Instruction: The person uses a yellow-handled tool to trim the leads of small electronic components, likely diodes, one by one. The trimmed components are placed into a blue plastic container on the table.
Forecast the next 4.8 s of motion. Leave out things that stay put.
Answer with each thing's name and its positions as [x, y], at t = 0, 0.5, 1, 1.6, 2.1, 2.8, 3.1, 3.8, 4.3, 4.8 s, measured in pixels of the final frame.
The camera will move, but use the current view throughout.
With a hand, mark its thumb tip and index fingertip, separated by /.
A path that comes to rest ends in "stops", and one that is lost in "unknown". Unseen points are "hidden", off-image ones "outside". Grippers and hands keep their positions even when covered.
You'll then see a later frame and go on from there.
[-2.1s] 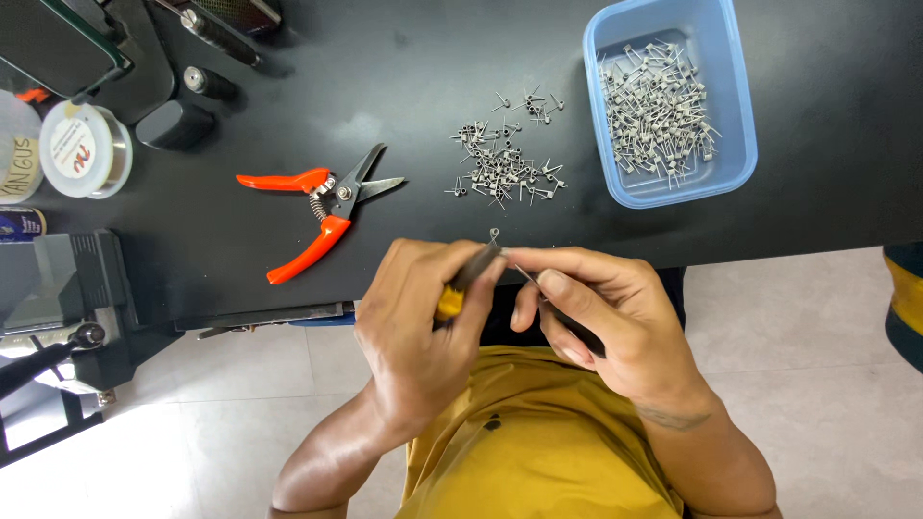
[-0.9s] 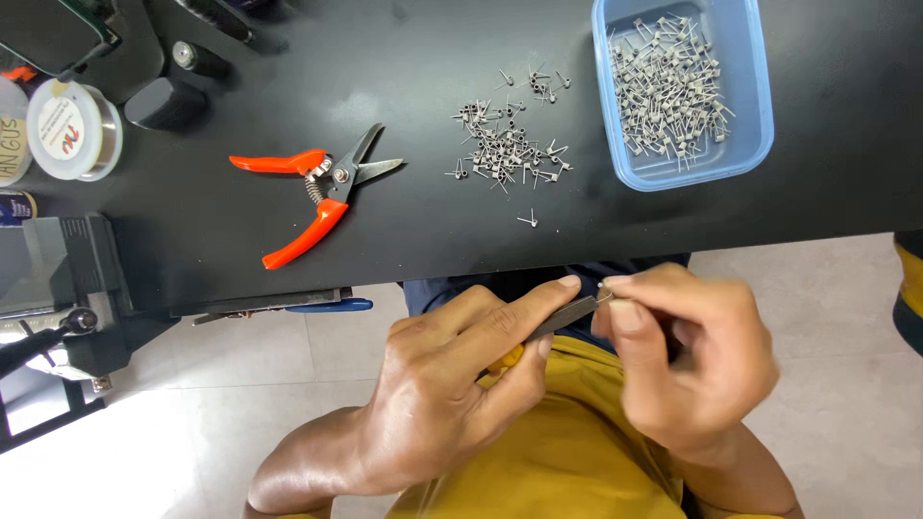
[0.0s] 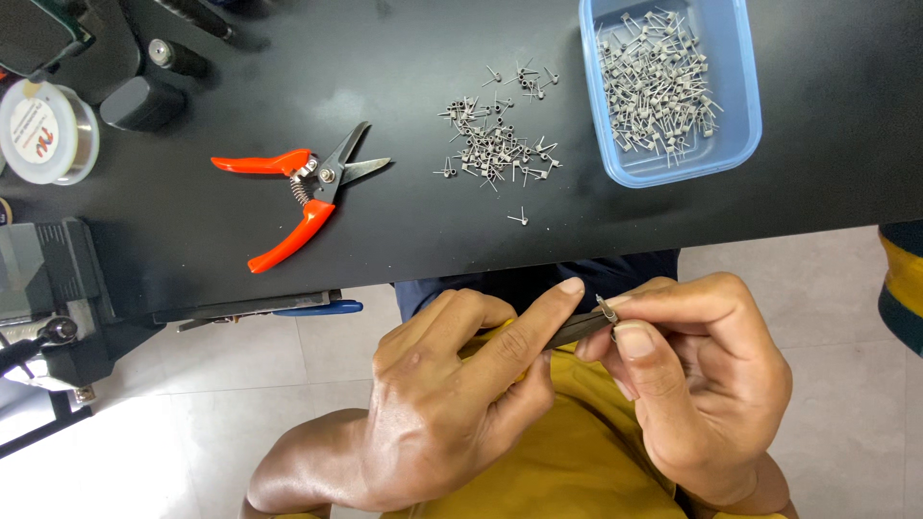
yellow-handled pliers: [555, 337] [551, 347] [540, 345] [522, 248] [526, 287] [547, 332] [538, 338] [564, 338] [562, 351] [563, 349]
black-handled metal rod tool: [655, 356] [651, 366] [698, 376] [613, 258] [668, 315] [667, 340] [659, 340] [635, 340] [669, 364] [713, 381]
small wire coil with leads: [524, 221] [524, 221] [524, 221] [561, 245] [596, 268] [614, 285] [618, 304] [627, 315] [640, 317] [640, 321]
left hand: [527, 326]/[567, 289] [503, 327]/[563, 301] [496, 326]/[555, 297] [549, 238]/[539, 228] [562, 287]/[564, 244] [538, 324]/[564, 274] [539, 330]/[564, 281] [543, 325]/[583, 289] [540, 341]/[587, 304] [523, 328]/[583, 298]
right hand: [628, 333]/[625, 315] [639, 317]/[623, 328] [641, 328]/[641, 324] [619, 266]/[599, 227] [607, 278]/[613, 258] [633, 299]/[634, 278] [639, 307]/[629, 301] [651, 330]/[643, 315] [659, 312]/[638, 329] [660, 330]/[662, 327]

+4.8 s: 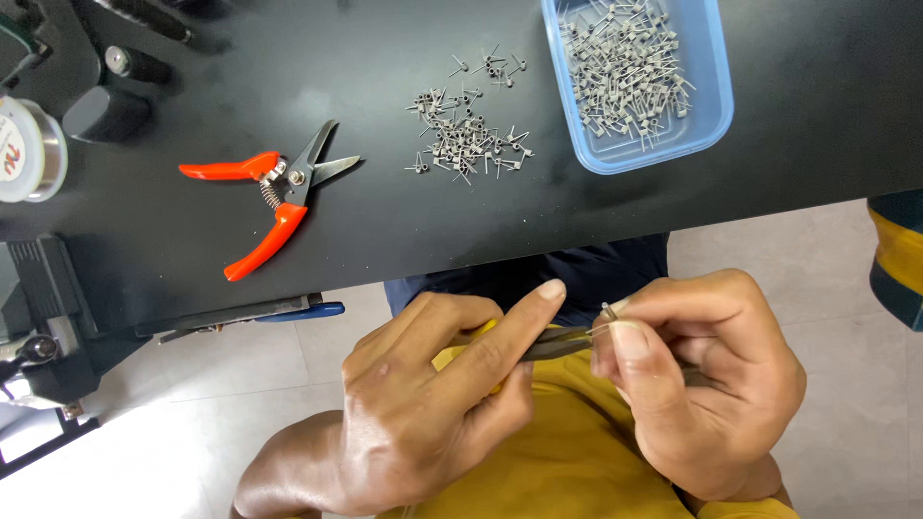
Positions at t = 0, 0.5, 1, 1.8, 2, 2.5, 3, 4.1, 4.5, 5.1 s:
yellow-handled pliers: [531, 347] [390, 201] [412, 290] [497, 310] [504, 327] [498, 329] [522, 330] [509, 346] [394, 203] [421, 288]
black-handled metal rod tool: [684, 372] [650, 211] [529, 300] [632, 328] [641, 332] [619, 353] [590, 326] [675, 371] [649, 199] [548, 291]
small wire coil with leads: hidden hidden [453, 239] [562, 268] [577, 277] [575, 294] [581, 302] [599, 315] hidden hidden
left hand: [492, 327]/[546, 294] [393, 191]/[400, 177] [439, 246]/[447, 254] [495, 310]/[519, 254] [503, 324]/[528, 274] [519, 330]/[528, 277] [501, 320]/[532, 285] [467, 335]/[519, 297] [405, 196]/[404, 176] [473, 284]/[474, 283]
right hand: [628, 323]/[633, 319] [658, 210]/[679, 136] [512, 265]/[473, 237] [575, 288]/[590, 264] [596, 290]/[615, 275] [601, 300]/[587, 301] [602, 322]/[599, 306] [617, 324]/[621, 319] [656, 199]/[676, 126] [504, 290]/[497, 276]

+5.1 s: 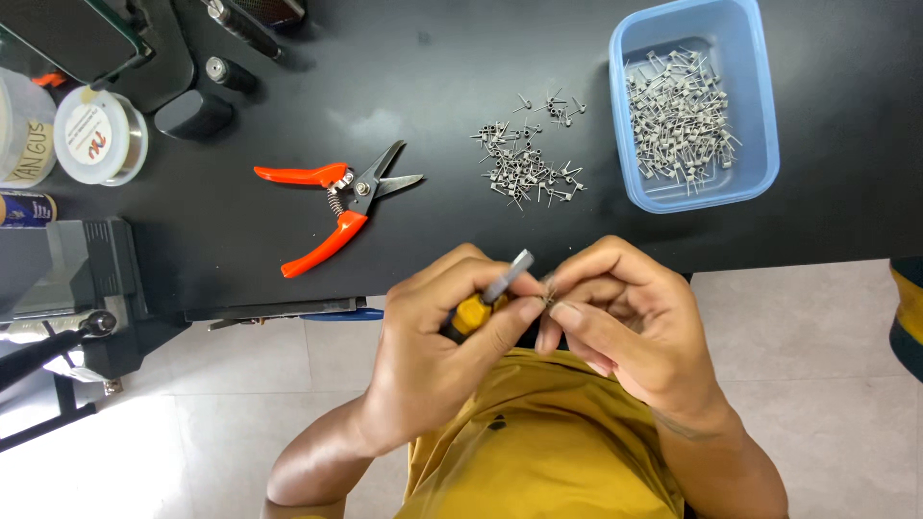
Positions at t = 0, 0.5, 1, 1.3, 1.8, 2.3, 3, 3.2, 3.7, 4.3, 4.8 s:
yellow-handled pliers: [485, 298] [533, 319] [554, 357] [543, 359] [557, 347] [572, 364] [569, 357] [567, 361] [496, 289] [441, 210] [468, 227]
black-handled metal rod tool: [600, 313] [657, 344] [674, 369] [665, 389] [632, 346] [654, 390] [690, 387] [726, 401] outside [918, 230] [609, 283]
small wire coil with leads: [548, 300] [593, 289] [617, 317] [620, 340] [624, 319] [630, 338] [638, 331] [653, 338] outside hidden hidden
left hand: [533, 299]/[533, 298] [533, 322]/[555, 274] [546, 348]/[569, 309] [549, 349]/[581, 314] [539, 347]/[574, 307] [561, 363]/[597, 321] [529, 349]/[584, 310] [526, 347]/[587, 319] [500, 278]/[527, 243] [457, 207]/[460, 180] [510, 219]/[508, 225]
right hand: [559, 308]/[551, 295] [604, 295]/[618, 286] [634, 325]/[651, 316] [647, 341]/[632, 344] [648, 336]/[638, 322] [648, 351]/[640, 345] [650, 343]/[670, 336] [673, 346]/[666, 346] outside outside [578, 274]/[551, 254]

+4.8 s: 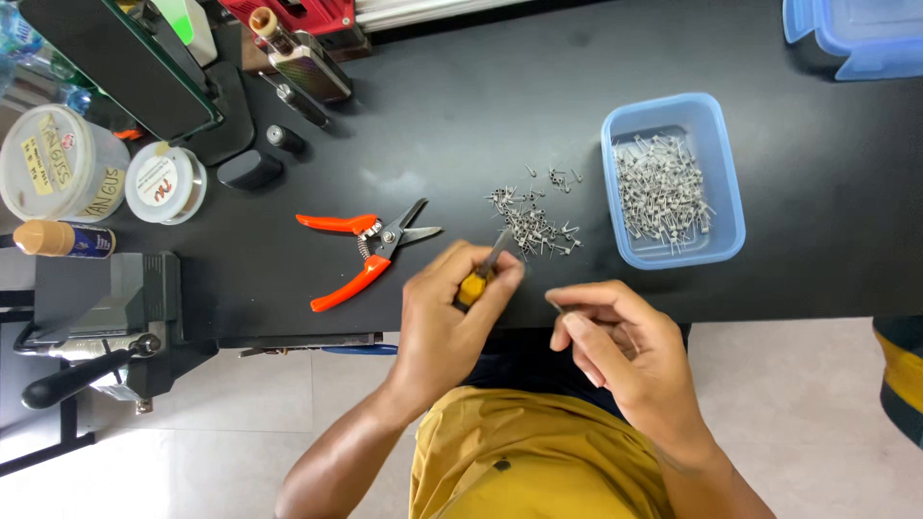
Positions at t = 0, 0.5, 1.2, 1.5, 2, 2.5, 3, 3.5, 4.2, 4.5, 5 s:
yellow-handled pliers: [479, 275] [515, 322] [561, 370] [555, 376] [554, 371] [571, 373] [563, 381] [563, 385] [514, 274] [475, 300] [495, 330]
black-handled metal rod tool: [598, 329] [637, 360] [669, 392] [638, 393] [638, 364] [622, 372] [647, 402] [689, 420] [653, 305] [608, 310] [603, 362]
small wire coil with leads: hidden [585, 311] [617, 339] [617, 353] [630, 340] [616, 353] [623, 359] [634, 366] hidden hidden hidden
left hand: [514, 270]/[513, 275] [549, 330]/[549, 301] [556, 370]/[582, 328] [555, 373]/[583, 334] [547, 375]/[571, 334] [555, 367]/[585, 333] [543, 376]/[578, 345] [528, 372]/[578, 345] [509, 280]/[527, 248] [468, 306]/[486, 279] [531, 329]/[528, 327]
right hand: [572, 320]/[550, 301] [597, 321]/[595, 308] [629, 348]/[646, 339] [638, 360]/[627, 354] [654, 360]/[642, 344] [631, 370]/[635, 363] [640, 357]/[631, 373] [651, 374]/[650, 375] [659, 312]/[656, 268] [611, 317]/[602, 286] [547, 343]/[556, 340]

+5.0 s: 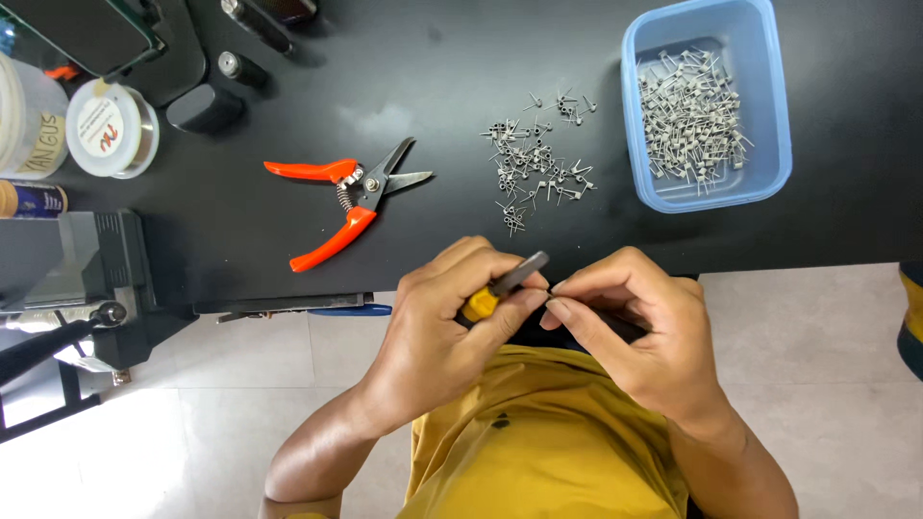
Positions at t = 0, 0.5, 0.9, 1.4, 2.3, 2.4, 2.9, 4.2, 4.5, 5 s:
yellow-handled pliers: [493, 293] [540, 324] [551, 342] [546, 346] [578, 360] [572, 361] [571, 358] [516, 290] [549, 306] [566, 336]
black-handled metal rod tool: [617, 324] [670, 351] [673, 355] [655, 375] [670, 383] [669, 379] [716, 393] [648, 317] [675, 329] [683, 357]
small wire coil with leads: [549, 294] [600, 290] [616, 303] [619, 319] [640, 332] [638, 331] [650, 335] hidden hidden hidden
small wire coil with leads: hidden hidden hidden hidden hidden hidden hidden [584, 277] [613, 279] [629, 302]
left hand: [535, 290]/[532, 288] [544, 327]/[570, 276] [548, 341]/[573, 294] [547, 339]/[575, 297] [552, 347]/[598, 319] [547, 346]/[595, 316] [534, 337]/[591, 311] [553, 294]/[555, 250] [544, 314]/[570, 261] [565, 335]/[594, 289]
right hand: [553, 305]/[563, 301] [611, 302]/[623, 289] [633, 315]/[647, 302] [644, 327]/[629, 326] [660, 333]/[644, 348] [660, 326]/[640, 347] [668, 344]/[669, 341] [596, 289]/[596, 272] [619, 286]/[633, 274] [638, 318]/[659, 301]

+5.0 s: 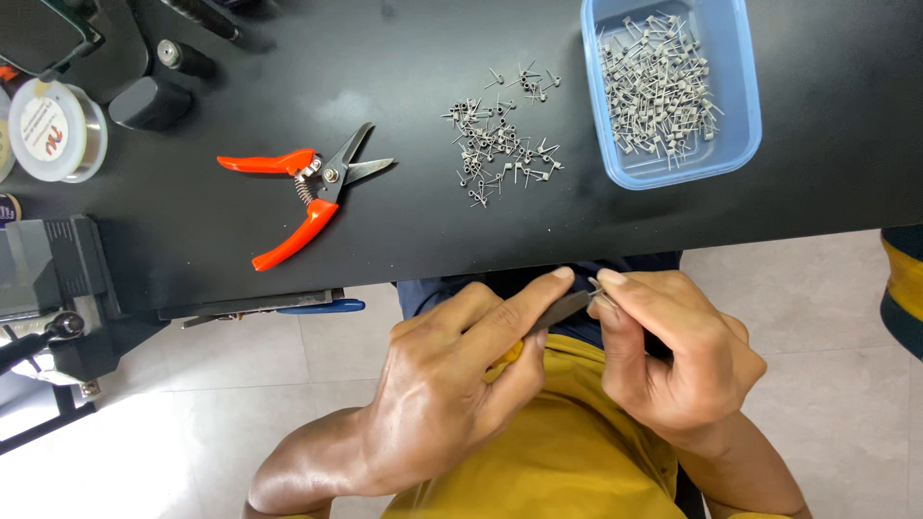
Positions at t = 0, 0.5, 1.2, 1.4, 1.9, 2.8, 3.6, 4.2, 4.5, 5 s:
yellow-handled pliers: [532, 327] [518, 337] [551, 331] [552, 337] [544, 331] [464, 215] [472, 329] [528, 330] stops
black-handled metal rod tool: [653, 343] [644, 357] [617, 332] [640, 369] [686, 364] [617, 237] [629, 325] [652, 347] [659, 349] [619, 316]
small wire coil with leads: [597, 288] [596, 307] [608, 304] [609, 310] [616, 302] hidden hidden hidden hidden hidden
small wire coil with leads: hidden hidden hidden hidden hidden hidden [544, 296] [592, 286] [594, 297] [607, 295]
left hand: [533, 326]/[558, 277] [533, 337]/[563, 293] [532, 322]/[569, 284] [535, 326]/[572, 292] [510, 319]/[559, 284] [463, 219]/[471, 188] [517, 310]/[523, 306] [526, 329]/[549, 277] [521, 335]/[546, 290] [517, 334]/[541, 290]
right hand: [606, 304]/[628, 286] [620, 309]/[607, 314] [627, 322]/[623, 309] [632, 325]/[625, 317] [631, 307]/[641, 302] [622, 246]/[617, 192] [577, 314]/[557, 285] [601, 302]/[622, 288] [612, 306]/[611, 288] [630, 320]/[615, 294]

